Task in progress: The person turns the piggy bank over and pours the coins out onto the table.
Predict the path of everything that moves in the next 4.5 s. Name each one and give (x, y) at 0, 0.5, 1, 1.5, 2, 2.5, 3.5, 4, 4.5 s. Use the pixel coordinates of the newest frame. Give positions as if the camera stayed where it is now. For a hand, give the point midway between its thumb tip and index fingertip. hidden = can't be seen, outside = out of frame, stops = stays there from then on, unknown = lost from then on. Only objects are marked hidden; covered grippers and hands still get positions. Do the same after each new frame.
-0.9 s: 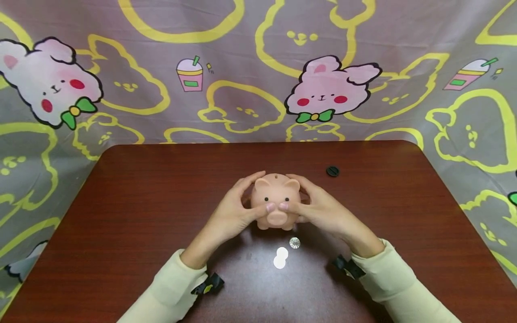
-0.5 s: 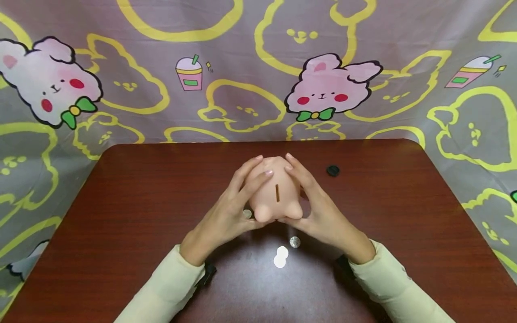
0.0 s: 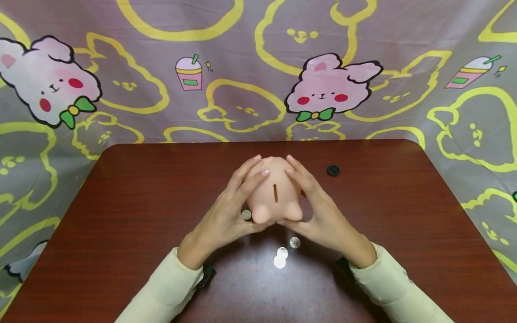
pink piggy bank: (275, 190) (275, 206) (274, 199) (278, 186) (277, 185) (275, 187) (238, 196) (199, 207) (181, 214)
left hand: (269, 196) (268, 192) (269, 191) (267, 190) (269, 189) (266, 191) (228, 198) (190, 206) (171, 213)
right hand: (281, 193) (281, 195) (281, 193) (286, 193) (286, 193) (282, 191) (243, 196) (207, 203) (191, 209)

